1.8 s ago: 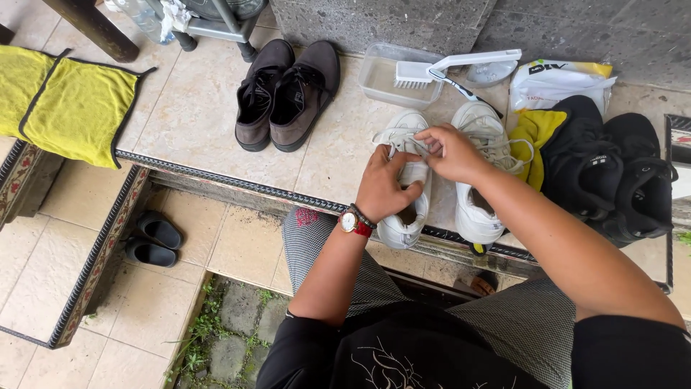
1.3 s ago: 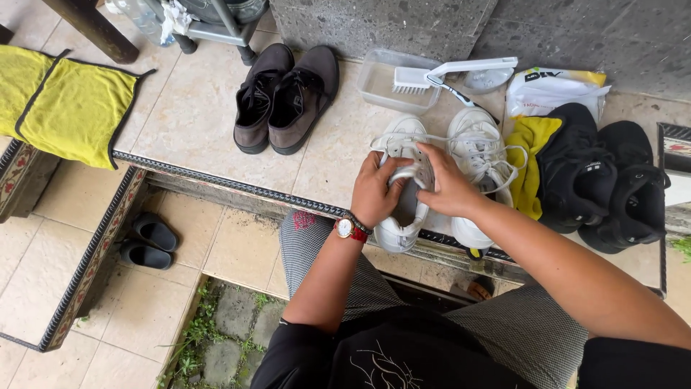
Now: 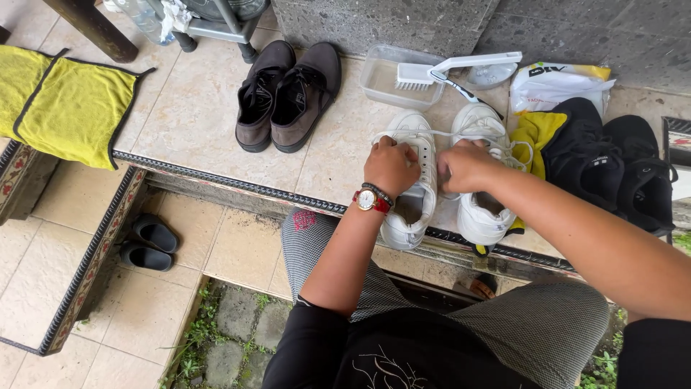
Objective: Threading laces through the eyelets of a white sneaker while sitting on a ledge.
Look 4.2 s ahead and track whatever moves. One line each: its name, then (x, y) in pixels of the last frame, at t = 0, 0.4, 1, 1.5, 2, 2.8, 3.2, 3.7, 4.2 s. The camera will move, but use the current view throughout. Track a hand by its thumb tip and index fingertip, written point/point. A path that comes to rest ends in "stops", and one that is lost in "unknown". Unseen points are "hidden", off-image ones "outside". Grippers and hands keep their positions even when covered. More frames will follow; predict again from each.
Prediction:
white shoelace: (421, 133) (423, 132) (417, 132) (415, 130) (413, 134) (402, 137) (403, 141) (402, 143) (398, 138)
left hand: (413, 165)/(411, 161) (412, 165)/(412, 161) (415, 155)/(414, 152) (413, 151)/(413, 149) (414, 152)/(412, 151) (380, 144)/(384, 114) (387, 144)/(396, 131) (389, 142)/(396, 122) (414, 182)/(403, 135)
right hand: (442, 189)/(446, 177) (441, 183)/(446, 183) (430, 133)/(424, 127) (430, 137)/(423, 134) (423, 145)/(423, 141) (414, 153)/(411, 144) (414, 152)/(410, 145) stops

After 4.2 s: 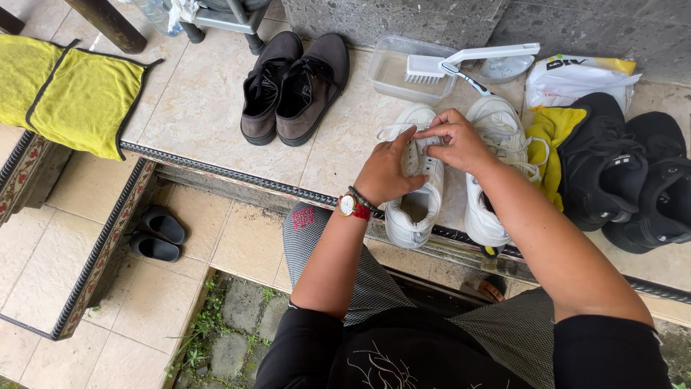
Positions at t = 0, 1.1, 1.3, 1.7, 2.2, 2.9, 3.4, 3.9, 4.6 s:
white shoelace: (408, 134) (408, 133) (407, 133) (408, 133) (421, 132) (422, 135) (422, 136) (422, 136) (427, 130)
left hand: (424, 180)/(413, 131) (406, 155)/(409, 126) (405, 155)/(410, 130) (404, 153)/(408, 133) (417, 148)/(420, 143) (418, 152)/(419, 151) (421, 157)/(417, 155) (417, 151)/(412, 150) (434, 140)/(421, 130)
right hand: (425, 151)/(419, 136) (414, 147)/(419, 139) (416, 145)/(418, 141) (416, 146)/(420, 141) (426, 144)/(428, 136) (450, 170)/(431, 147) (448, 172)/(430, 147) (449, 174)/(429, 147) (428, 137)/(428, 129)

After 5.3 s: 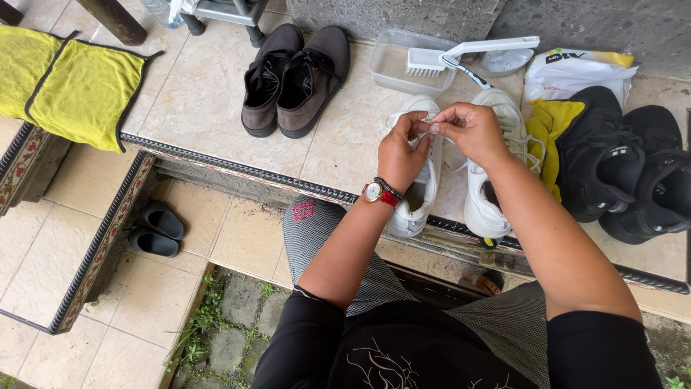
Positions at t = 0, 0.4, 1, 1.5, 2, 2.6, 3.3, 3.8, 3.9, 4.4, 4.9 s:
white shoelace: (428, 124) (430, 125) (440, 118) (446, 130) (467, 110) (425, 128) (408, 152) (425, 113) (437, 112) (398, 142) (388, 141)
left hand: (429, 137)/(423, 117) (435, 130)/(429, 126) (436, 133)/(430, 129) (419, 128)/(423, 129) (412, 128)/(423, 131) (411, 125)/(422, 131) (405, 136)/(420, 134) (416, 137)/(419, 97) (428, 131)/(429, 104) (419, 120)/(429, 133) (405, 118)/(419, 132)
right hand: (431, 126)/(435, 118) (431, 125)/(436, 115) (449, 103)/(457, 94) (456, 130)/(459, 110) (533, 72)/(530, 63) (434, 132)/(423, 107) (420, 128)/(420, 124) (447, 87)/(438, 95) (453, 85)/(447, 90) (446, 106)/(440, 84) (432, 133)/(435, 121)

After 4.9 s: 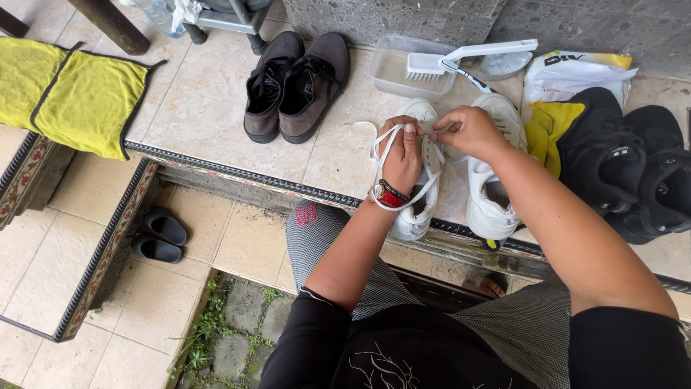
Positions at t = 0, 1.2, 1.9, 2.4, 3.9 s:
white shoelace: (389, 146) (388, 148) (399, 139) (396, 163) (394, 165)
left hand: (405, 123)/(419, 137) (395, 130)/(411, 135) (396, 141)/(404, 115) (424, 140)/(423, 143) (405, 143)/(415, 147)
right hand: (432, 137)/(434, 126) (419, 145)/(413, 130) (416, 119)/(417, 114) (425, 132)/(418, 117) (418, 159)/(415, 137)

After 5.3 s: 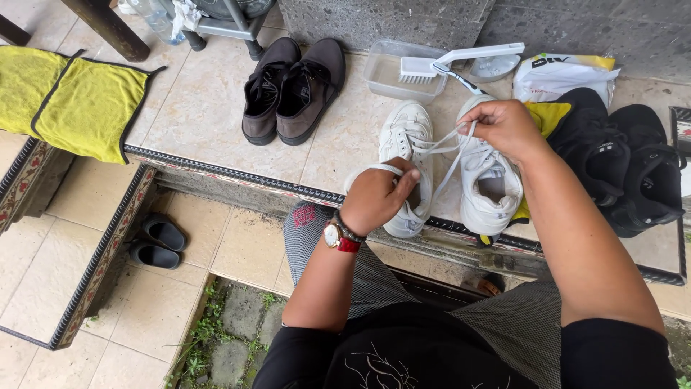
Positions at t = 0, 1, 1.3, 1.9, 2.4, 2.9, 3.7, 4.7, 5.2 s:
white shoelace: (437, 149) (441, 134) (436, 138) (449, 114) (442, 117) (422, 116) (430, 120) (418, 139) (416, 141)
left hand: (414, 175)/(413, 172) (346, 146)/(334, 144) (390, 143)/(383, 135) (356, 136)/(360, 135) (322, 144)/(327, 141) (458, 172)/(457, 135) (377, 123)/(389, 131) (418, 152)/(393, 137) (408, 165)/(411, 155)
right hand: (460, 129)/(460, 117) (474, 104)/(467, 103) (456, 113)/(449, 112) (505, 77)/(496, 82) (512, 77)/(503, 82) (445, 97)/(448, 89) (512, 100)/(512, 99) (424, 112)/(424, 109) (418, 131)/(419, 126)

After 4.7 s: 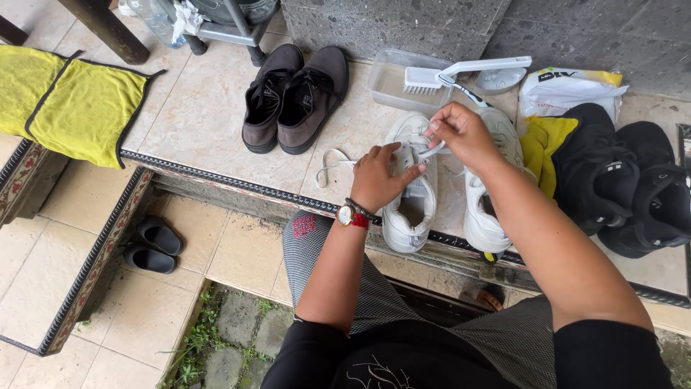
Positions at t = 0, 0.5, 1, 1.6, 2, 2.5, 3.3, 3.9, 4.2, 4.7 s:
white shoelace: (425, 151) (422, 153) (401, 161) (393, 158) (392, 159) (403, 156) (412, 151) (408, 149) (407, 148) (412, 146)
left hand: (425, 166)/(398, 148) (414, 178)/(418, 167) (391, 179)/(389, 163) (384, 167)/(379, 152) (386, 165)/(382, 150) (390, 154)/(396, 144) (381, 144)/(378, 137) (395, 150)/(392, 152) (339, 142)/(346, 141) (395, 156)/(397, 147)
right hand: (432, 124)/(431, 121) (424, 143)/(426, 137) (416, 154)/(414, 145) (416, 152)/(414, 144) (414, 154)/(412, 145) (412, 155)/(417, 137) (441, 136)/(438, 126) (435, 146)/(434, 132) (448, 143)/(441, 127) (438, 131)/(438, 115)

